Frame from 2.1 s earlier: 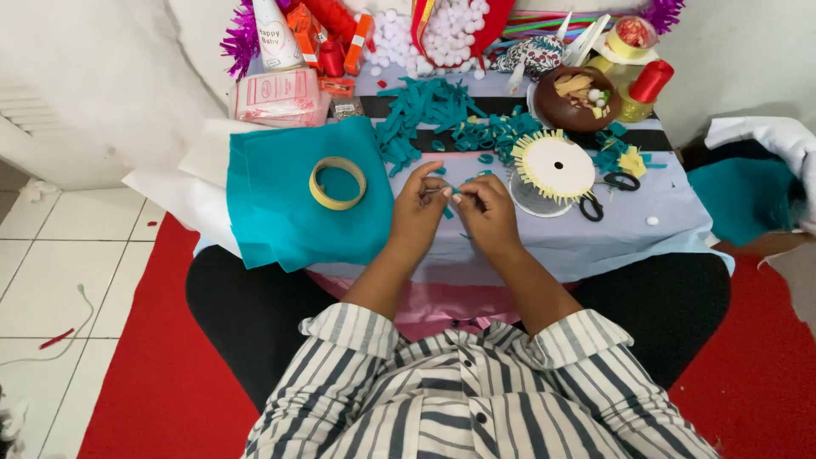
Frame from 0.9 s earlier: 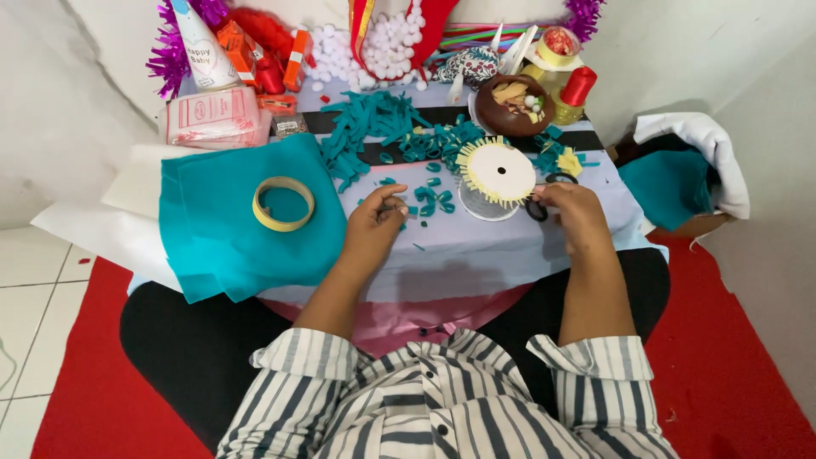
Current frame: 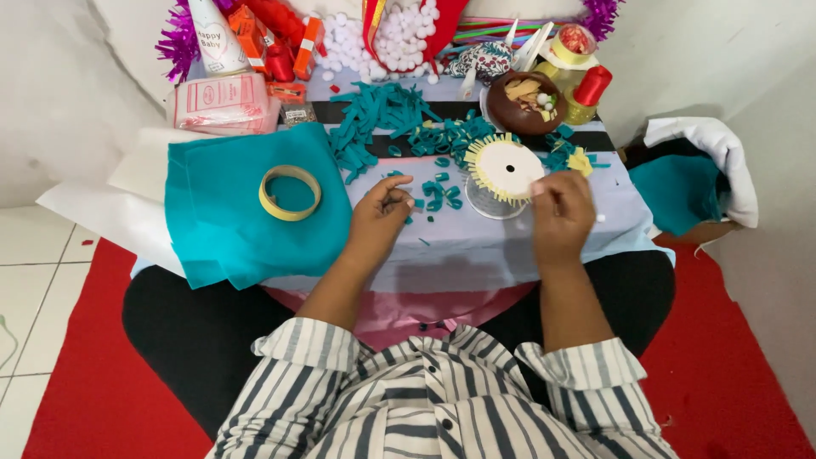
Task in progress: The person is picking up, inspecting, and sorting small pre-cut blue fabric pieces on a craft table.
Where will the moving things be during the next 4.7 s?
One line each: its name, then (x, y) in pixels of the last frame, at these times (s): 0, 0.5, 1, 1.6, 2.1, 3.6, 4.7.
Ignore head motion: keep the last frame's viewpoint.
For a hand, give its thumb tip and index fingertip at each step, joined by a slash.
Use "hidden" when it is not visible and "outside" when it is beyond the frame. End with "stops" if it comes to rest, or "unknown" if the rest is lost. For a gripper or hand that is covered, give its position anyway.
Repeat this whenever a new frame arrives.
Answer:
right hand: (541, 179)/(536, 188) (427, 201)/(428, 205) (425, 202)/(426, 204) (426, 202)/(426, 204) (426, 206)/(424, 207) (423, 203)/(420, 202) (425, 204)/(433, 197)

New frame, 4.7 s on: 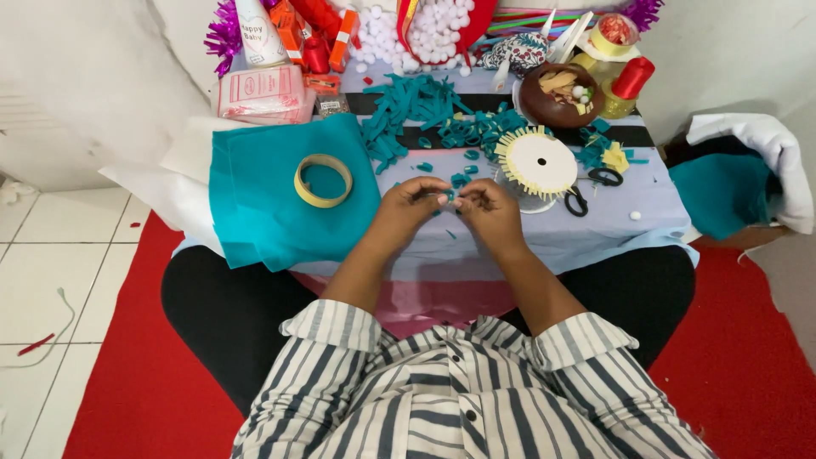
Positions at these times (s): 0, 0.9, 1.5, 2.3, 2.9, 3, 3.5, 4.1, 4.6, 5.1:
small teal felt strip: hidden (432, 213) (428, 203) (438, 194) (448, 203) stops
left hand: (450, 199)/(450, 183) (438, 193)/(444, 181) (421, 183)/(424, 168) (428, 189)/(434, 166) (445, 195)/(444, 172) (444, 194)/(443, 173) (441, 194)/(440, 175) (442, 196)/(443, 175) stops
right hand: (455, 197)/(463, 190) (452, 201)/(452, 194) (458, 193)/(458, 182) (447, 201)/(448, 194) (453, 203)/(452, 200) (458, 199)/(452, 196) (456, 197)/(451, 198) (459, 197)/(451, 201) (453, 203)/(452, 200) (594, 169)/(595, 168)

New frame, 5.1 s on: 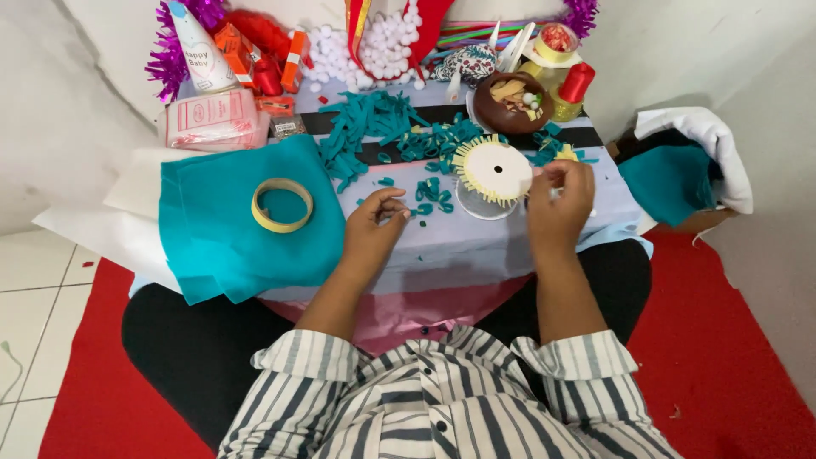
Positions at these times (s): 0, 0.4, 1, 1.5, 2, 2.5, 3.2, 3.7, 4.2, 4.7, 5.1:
left hand: (405, 214)/(404, 192) (405, 215)/(404, 193) (407, 214)/(409, 194) (407, 213)/(409, 194) (404, 212)/(404, 191) (403, 209)/(396, 182) (403, 209)/(387, 176) (404, 210)/(388, 176) (407, 210)/(392, 178) (408, 210)/(395, 180) (408, 209)/(398, 183)
right hand: (546, 172)/(546, 171) (540, 186)/(536, 191) (536, 182)/(532, 193) (539, 189)/(536, 188) (555, 183)/(548, 187) (416, 200)/(415, 208) (415, 208)/(417, 213) (416, 207)/(417, 211) (415, 207)/(417, 207) stops

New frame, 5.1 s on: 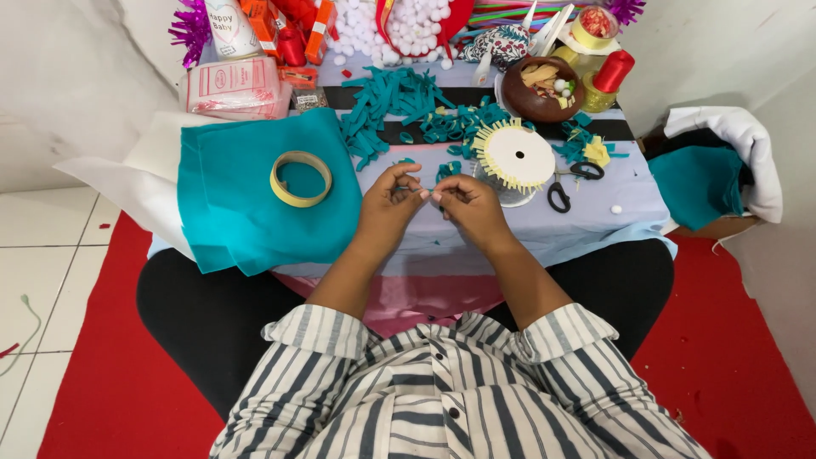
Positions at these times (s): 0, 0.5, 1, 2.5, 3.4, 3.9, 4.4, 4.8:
small teal felt strip: (430, 194) (429, 197) (425, 196) (429, 193) (444, 186) hidden hidden hidden
small teal felt strip: hidden hidden hidden hidden (401, 190) (394, 189) (415, 183) (425, 190)
left hand: (427, 193)/(419, 166) (429, 197)/(430, 166) (422, 196)/(430, 168) (429, 196)/(421, 162) (393, 182)/(395, 158) (376, 183)/(374, 154) (407, 187)/(414, 164) (408, 183)/(401, 149)
right hand: (435, 196)/(434, 188) (435, 197)/(433, 191) (430, 195)/(423, 194) (432, 197)/(429, 187) (447, 186)/(448, 176) (405, 199)/(406, 192) (428, 193)/(430, 186) (429, 195)/(431, 191)

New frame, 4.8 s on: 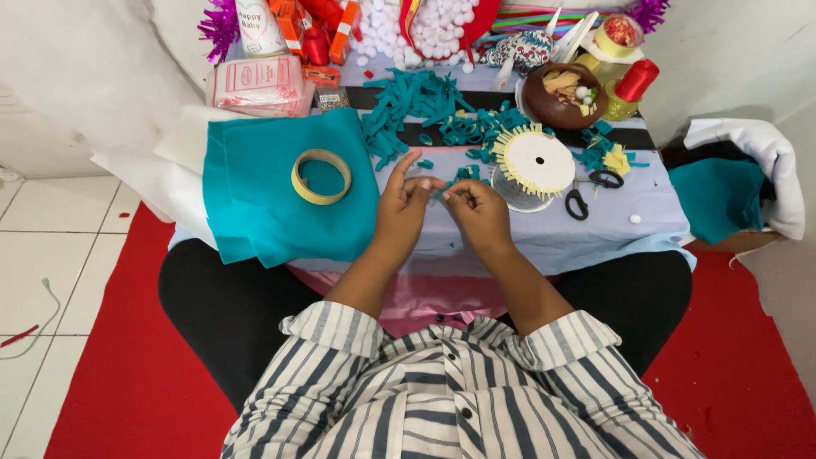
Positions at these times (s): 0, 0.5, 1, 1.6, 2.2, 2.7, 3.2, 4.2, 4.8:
left hand: (425, 184)/(419, 150) (446, 195)/(431, 158) (435, 191)/(425, 159) (441, 191)/(433, 163) (439, 188)/(429, 162) (441, 187)/(430, 161) (444, 196)/(436, 166) (448, 205)/(447, 173) (444, 206)/(445, 174)
right hand: (445, 197)/(446, 193) (449, 198)/(451, 193) (453, 197)/(449, 190) (451, 193)/(451, 192) (447, 197)/(449, 189) (444, 199)/(450, 188) (449, 197)/(449, 194) (462, 206)/(461, 207) (567, 185)/(564, 192)

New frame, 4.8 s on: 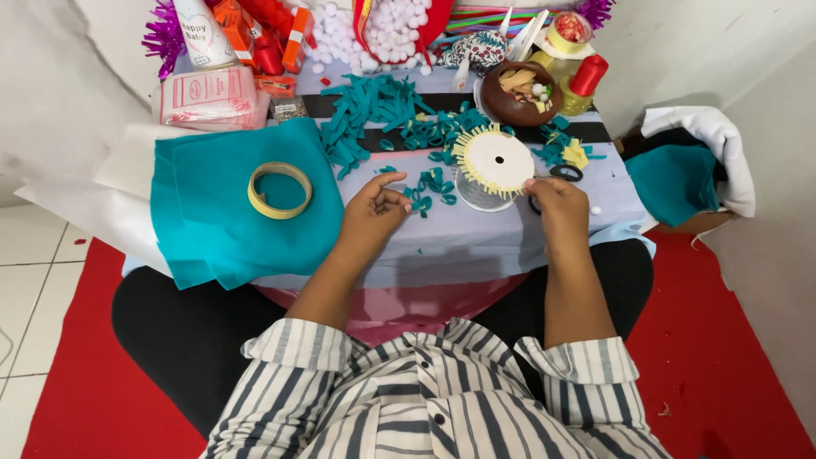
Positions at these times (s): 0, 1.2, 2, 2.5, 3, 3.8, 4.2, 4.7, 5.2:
right hand: (528, 180)/(526, 186) (536, 181)/(532, 183) (534, 182)/(530, 184) (444, 216)/(442, 220) (427, 209)/(424, 219) (426, 214)/(431, 213) (428, 212)/(427, 209) (426, 212)/(425, 207) (432, 217)/(433, 215)

